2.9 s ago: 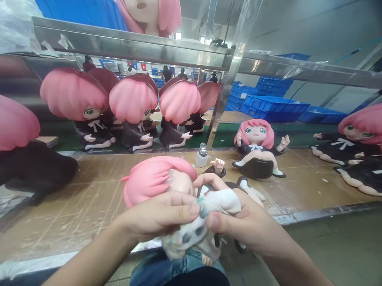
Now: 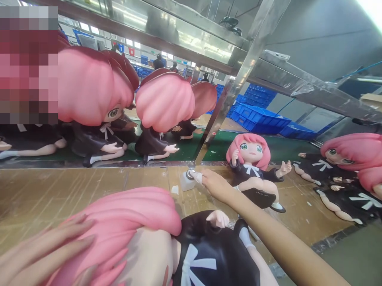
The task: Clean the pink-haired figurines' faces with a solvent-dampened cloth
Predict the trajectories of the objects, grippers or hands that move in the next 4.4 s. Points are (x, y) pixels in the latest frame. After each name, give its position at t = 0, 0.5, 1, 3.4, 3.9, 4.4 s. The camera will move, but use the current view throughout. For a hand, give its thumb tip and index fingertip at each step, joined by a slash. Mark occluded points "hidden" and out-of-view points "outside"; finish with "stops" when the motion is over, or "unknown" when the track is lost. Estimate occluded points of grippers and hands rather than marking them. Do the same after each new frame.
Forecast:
white paint-stained cloth: (198, 176) (188, 209) outside hidden hidden hidden
pink-haired figurine in black dress: hidden (163, 276) (160, 278) (161, 257) (162, 253) hidden

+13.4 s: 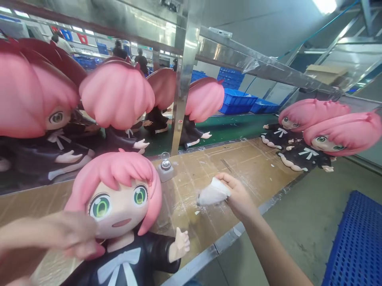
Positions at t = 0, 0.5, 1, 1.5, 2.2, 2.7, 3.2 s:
white paint-stained cloth: (213, 193) (191, 190) (164, 195) (188, 200) (192, 197) (164, 202) (167, 216)
right hand: (213, 180)/(212, 184) (205, 166)/(209, 179) (179, 187)/(184, 184) (206, 160)/(206, 169) (196, 201)/(196, 192) (183, 189)/(181, 184) (174, 186)/(168, 202)

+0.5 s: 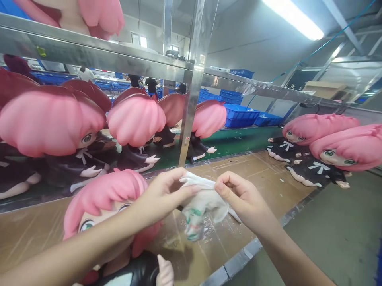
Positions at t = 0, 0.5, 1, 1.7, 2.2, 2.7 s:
white paint-stained cloth: (202, 203) (180, 207) (200, 212) (203, 209) (180, 213) (183, 224)
left hand: (204, 189)/(194, 192) (193, 178)/(187, 179) (196, 188)/(187, 191) (183, 202)/(184, 186) (184, 181)/(177, 190) (184, 182)/(175, 188)
right hand: (213, 182)/(217, 193) (191, 200)/(195, 198) (214, 177)/(214, 184) (207, 212)/(205, 205) (196, 201)/(193, 198) (188, 199)/(182, 213)

